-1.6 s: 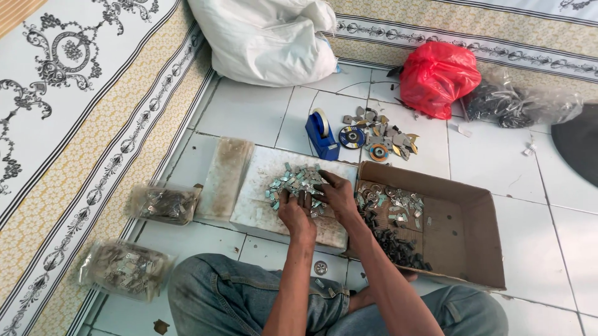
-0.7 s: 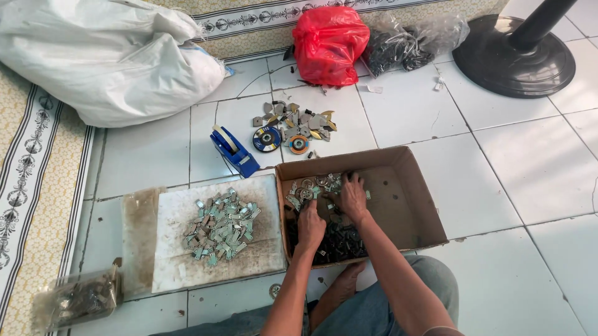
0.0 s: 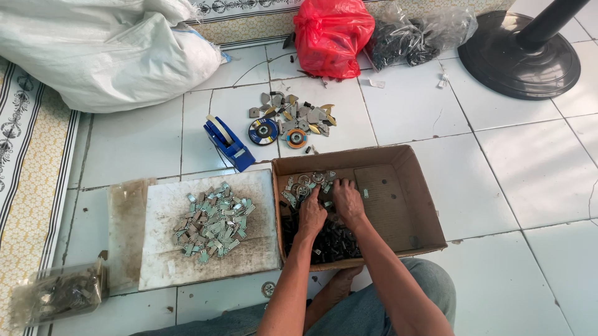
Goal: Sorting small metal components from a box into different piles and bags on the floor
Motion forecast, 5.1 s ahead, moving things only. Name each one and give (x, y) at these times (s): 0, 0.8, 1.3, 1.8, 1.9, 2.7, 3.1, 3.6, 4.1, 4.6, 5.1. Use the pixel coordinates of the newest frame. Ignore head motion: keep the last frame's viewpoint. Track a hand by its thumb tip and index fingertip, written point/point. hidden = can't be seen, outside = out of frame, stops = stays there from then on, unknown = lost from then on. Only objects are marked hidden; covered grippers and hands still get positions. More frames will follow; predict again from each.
handful of small silver metal plates: (324, 184) (317, 188) (215, 225) hidden hidden hidden hidden hidden hidden hidden hidden
handful of small silver metal plates: hidden hidden hidden hidden hidden hidden hidden (300, 190) (327, 188) (320, 187) (321, 193)
left hand: (317, 204)/(319, 184) (314, 195)/(314, 190) (209, 236)/(211, 230) (283, 224)/(284, 217) (316, 220)/(316, 210) (337, 219)/(335, 234) (335, 220)/(329, 232) (336, 222)/(330, 238) (334, 224)/(329, 238) (331, 218)/(327, 233) (332, 225)/(326, 235)
right hand: (339, 194)/(340, 184) (319, 185)/(321, 181) (214, 222)/(219, 211) (337, 199)/(336, 197) (368, 191)/(366, 185) (325, 185)/(318, 177) (326, 183)/(322, 172) (312, 194)/(308, 183) (333, 185)/(332, 176) (325, 194)/(326, 174) (330, 197)/(324, 187)

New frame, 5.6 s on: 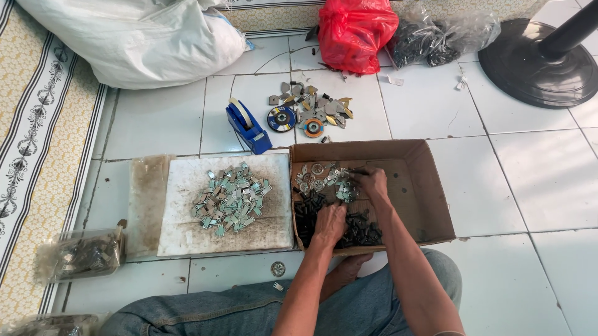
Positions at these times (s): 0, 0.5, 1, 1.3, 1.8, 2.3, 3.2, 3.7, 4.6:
handful of small silver metal plates: (343, 182) (327, 179) (236, 197) (216, 197) hidden hidden hidden hidden hidden
handful of small silver metal plates: hidden hidden (330, 195) (330, 195) (346, 189) (343, 182) (346, 187) (294, 183) (246, 187)
left hand: (346, 206)/(343, 211) (325, 175)/(325, 169) (232, 194)/(231, 193) (215, 195)/(214, 185) (333, 197)/(337, 184) (335, 198)/(335, 184) (345, 187)/(347, 182) (291, 182)/(294, 177) (246, 199)/(243, 190)
right hand: (351, 178)/(352, 171) (331, 178)/(334, 175) (240, 198)/(238, 190) (273, 183)/(266, 176) (354, 204)/(355, 176) (350, 192)/(343, 168) (349, 188)/(349, 180) (299, 186)/(299, 175) (258, 188)/(254, 171)

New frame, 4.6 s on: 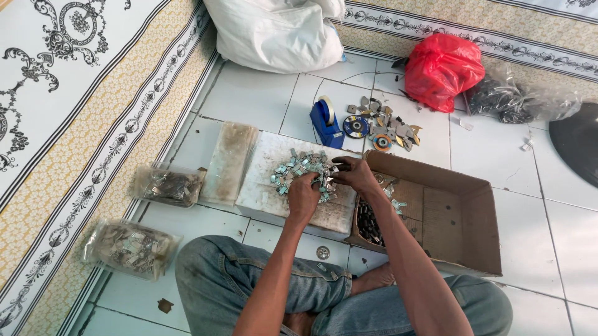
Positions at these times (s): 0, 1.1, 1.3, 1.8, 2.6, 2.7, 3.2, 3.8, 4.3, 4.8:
handful of small silver metal plates: hidden hidden hidden (396, 207) (396, 207) (397, 207) (388, 202) (396, 204) (399, 199) (340, 178)
left hand: (318, 183)/(318, 174) (327, 172)/(325, 172) (322, 171)/(320, 170) (308, 170)/(308, 165) (392, 191)/(395, 184) (395, 200)/(400, 192) (387, 197)/(392, 188) (396, 193)/(395, 178) (401, 196)/(402, 179) (360, 177)/(355, 174)
right hand: (333, 176)/(332, 161) (340, 178)/(338, 163) (339, 176)/(339, 165) (337, 170)/(335, 164) (422, 210)/(420, 201) (415, 210)/(413, 197) (408, 210)/(411, 204) (419, 207)/(415, 195) (413, 209)/(408, 201) (403, 190)/(403, 187)

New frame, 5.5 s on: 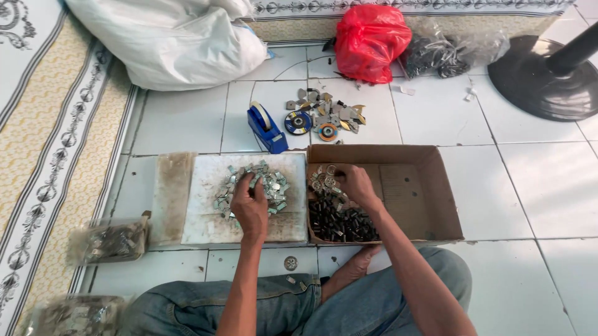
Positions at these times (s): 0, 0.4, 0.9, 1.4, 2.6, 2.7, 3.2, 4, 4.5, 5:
handful of small silver metal plates: hidden hidden hidden (356, 194) (356, 193) (357, 185) (300, 171) hidden hidden hidden
left hand: (261, 179)/(254, 174) (338, 193)/(342, 180) (335, 194)/(334, 179) (340, 190)/(338, 178) (351, 194)/(349, 188) (351, 189)/(349, 183) (297, 167)/(294, 164) (314, 171)/(316, 169) (338, 176)/(342, 166) (341, 175)/(342, 165)
right hand: (339, 180)/(335, 171) (359, 194)/(354, 185) (351, 173)/(353, 164) (365, 185)/(362, 177) (360, 196)/(359, 191) (361, 189)/(360, 184) (300, 163)/(302, 162) (356, 194)/(356, 184) (358, 187)/(365, 171) (361, 183)/(359, 169)

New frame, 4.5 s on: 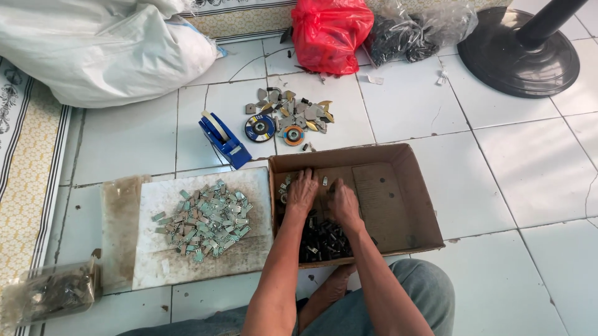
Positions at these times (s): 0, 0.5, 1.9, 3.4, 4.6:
left hand: (309, 185)/(312, 174) (311, 185)/(312, 174) (264, 207)/(265, 195) (272, 206)/(273, 192) (279, 211)/(279, 199)
right hand: (329, 197)/(335, 179) (332, 193)/(328, 178) (297, 198)/(292, 191) (311, 204)/(311, 195) (306, 225)/(306, 218)

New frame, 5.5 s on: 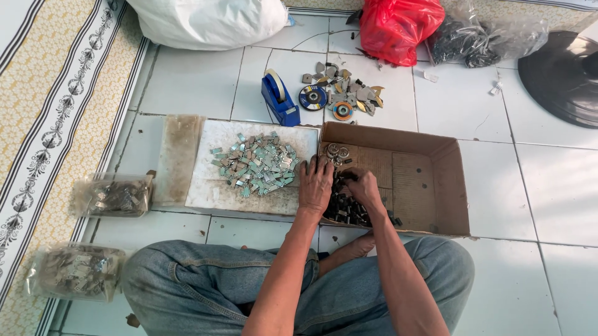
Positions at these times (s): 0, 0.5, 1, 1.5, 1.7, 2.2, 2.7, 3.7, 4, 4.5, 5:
left hand: (328, 177)/(330, 163) (328, 178)/(331, 163) (327, 179)/(331, 165) (328, 181)/(331, 168) (330, 180)/(332, 166) (264, 187)/(240, 175) (263, 185)/(235, 169) (259, 182)/(234, 167) (259, 184)/(236, 167) (253, 187)/(233, 173) (192, 183)/(196, 178)
right hand: (347, 183)/(343, 172) (364, 177)/(365, 173) (364, 172)/(370, 175) (340, 173)/(334, 168) (338, 174)/(333, 167) (284, 179)/(280, 172) (260, 181)/(273, 159) (255, 178)/(276, 155) (256, 178)/(277, 155) (258, 180)/(279, 157) (262, 178)/(280, 156)

